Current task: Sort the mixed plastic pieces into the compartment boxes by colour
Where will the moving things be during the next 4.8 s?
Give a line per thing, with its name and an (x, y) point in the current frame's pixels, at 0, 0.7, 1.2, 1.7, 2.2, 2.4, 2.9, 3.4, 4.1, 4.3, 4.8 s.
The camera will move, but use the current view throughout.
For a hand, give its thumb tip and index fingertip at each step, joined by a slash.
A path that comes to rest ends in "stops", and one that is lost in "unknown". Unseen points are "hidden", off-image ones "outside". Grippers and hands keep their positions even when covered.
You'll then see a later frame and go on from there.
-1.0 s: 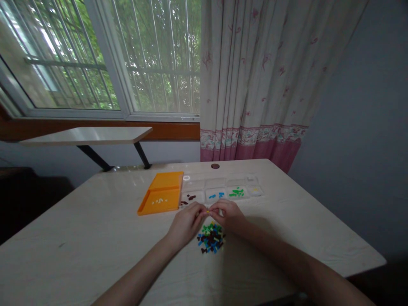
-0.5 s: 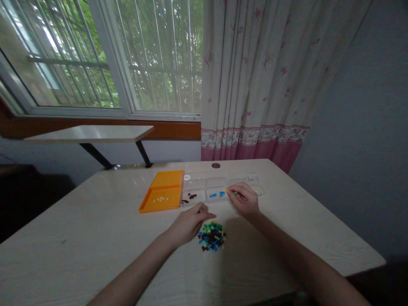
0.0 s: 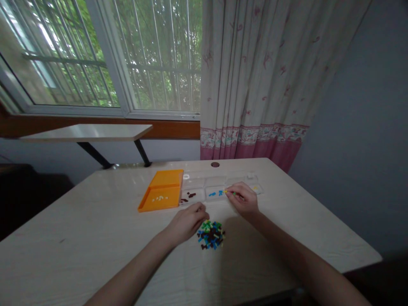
small yellow plastic piece: (226, 191) (225, 193) (224, 193) (256, 186) hidden hidden hidden hidden hidden hidden hidden
right hand: (229, 193)/(226, 193) (228, 195)/(225, 195) (227, 196)/(224, 195) (261, 187)/(260, 189) (257, 183)/(257, 186) (238, 204)/(237, 205) (221, 235)/(214, 228) (221, 236)/(214, 231) (219, 236)/(215, 232) (218, 235)/(215, 232) (213, 217)/(212, 211)

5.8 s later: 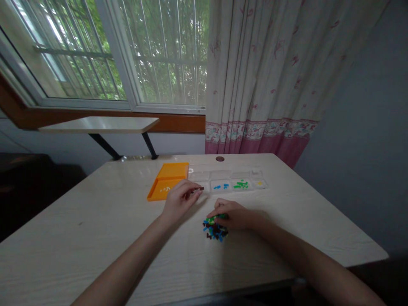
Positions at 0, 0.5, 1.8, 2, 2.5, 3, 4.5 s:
small green plastic piece: hidden hidden (214, 203) (214, 205) (225, 189) (227, 186) (213, 203)
left hand: (201, 192)/(201, 189) (199, 192)/(199, 189) (211, 207)/(212, 207) (210, 208)/(211, 208) (207, 205)/(211, 204) (207, 211)/(216, 209) (213, 203)/(211, 207)
right hand: (217, 223)/(209, 219) (217, 224)/(211, 220) (215, 208)/(214, 201) (215, 208)/(215, 205) (227, 192)/(225, 189) (230, 189)/(228, 185) (217, 206)/(213, 203)

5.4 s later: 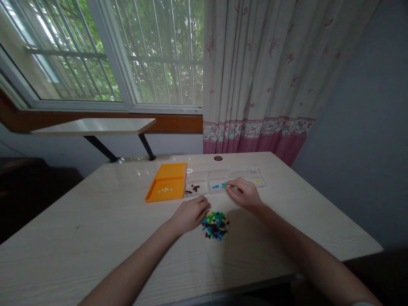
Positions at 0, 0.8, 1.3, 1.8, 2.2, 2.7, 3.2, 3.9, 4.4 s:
small green plastic piece: (226, 186) (231, 183) (236, 177) hidden hidden hidden hidden hidden hidden
small dark brown plastic piece: hidden hidden hidden hidden hidden (219, 209) (213, 205) (201, 188) (199, 188)
left hand: (207, 211)/(210, 210) (208, 214)/(214, 213) (208, 212)/(212, 213) (208, 212)/(210, 212) (207, 212)/(209, 213) (209, 212)/(212, 210) (210, 208)/(211, 206) (199, 192)/(199, 191) (198, 190)/(198, 189)
right hand: (228, 188)/(225, 186) (233, 185)/(231, 182) (238, 180)/(235, 177) (240, 181)/(237, 179) (226, 218)/(228, 215) (220, 209)/(221, 211) (215, 206)/(215, 209) (223, 215)/(223, 213) (224, 215)/(223, 214)

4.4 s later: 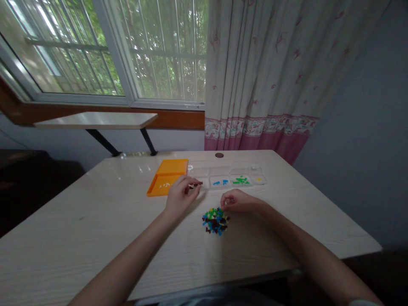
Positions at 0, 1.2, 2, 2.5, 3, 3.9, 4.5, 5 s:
small green plastic piece: hidden hidden (216, 203) (214, 202) (228, 184) (238, 180) hidden hidden
left hand: (199, 186)/(199, 185) (208, 203)/(210, 206) (214, 207)/(215, 207) (214, 205)/(213, 208) (212, 206)/(213, 208) (208, 206)/(209, 209) stops
right hand: (224, 211)/(223, 210) (224, 213)/(224, 210) (218, 206)/(217, 204) (216, 207)/(215, 204) (229, 186)/(228, 184) (240, 179)/(238, 179) (244, 179)/(241, 179) (234, 223)/(228, 217)

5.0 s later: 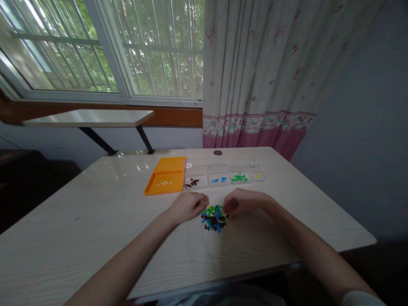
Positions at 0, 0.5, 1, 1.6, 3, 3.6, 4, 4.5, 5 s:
small white plastic piece: hidden hidden (215, 200) (213, 199) (196, 178) (162, 178) hidden hidden hidden
left hand: (205, 204)/(206, 207) (207, 205)/(207, 208) (215, 205)/(213, 206) (212, 201)/(212, 200) (193, 182)/(192, 179) (164, 179)/(159, 180) (170, 179)/(169, 179) (205, 203)/(201, 207) (210, 207)/(211, 208)
right hand: (233, 220)/(227, 214) (228, 213)/(222, 213) (219, 203)/(217, 200) (216, 202)/(216, 198) (222, 202)/(222, 202) (222, 204)/(222, 204) (225, 205)/(223, 205) (220, 209)/(218, 207) (215, 207)/(214, 206)

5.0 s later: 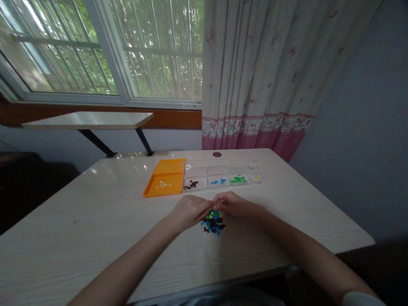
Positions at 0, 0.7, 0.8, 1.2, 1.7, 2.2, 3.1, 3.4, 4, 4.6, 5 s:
small green plastic piece: hidden (212, 202) (212, 202) (225, 184) (228, 181) (229, 178) hidden hidden hidden hidden hidden
small dark brown plastic piece: hidden hidden hidden (229, 212) (229, 212) (229, 212) (229, 212) hidden hidden hidden (211, 205)
left hand: (210, 209)/(210, 210) (209, 205)/(209, 204) (209, 206)/(209, 205) (203, 224)/(204, 221) (198, 221)/(205, 221) (200, 222)/(204, 223) (201, 222)/(204, 223) (201, 221)/(203, 223) (205, 220)/(207, 221) (211, 214)/(210, 209) (211, 208)/(210, 205)
right hand: (214, 209)/(214, 208) (215, 204)/(215, 203) (216, 204)/(215, 203) (227, 187)/(226, 186) (230, 185)/(229, 183) (233, 181)/(231, 180) (228, 191)/(225, 191) (223, 213)/(222, 210) (222, 216)/(219, 215) (216, 208)/(215, 208) (215, 209)/(214, 205)

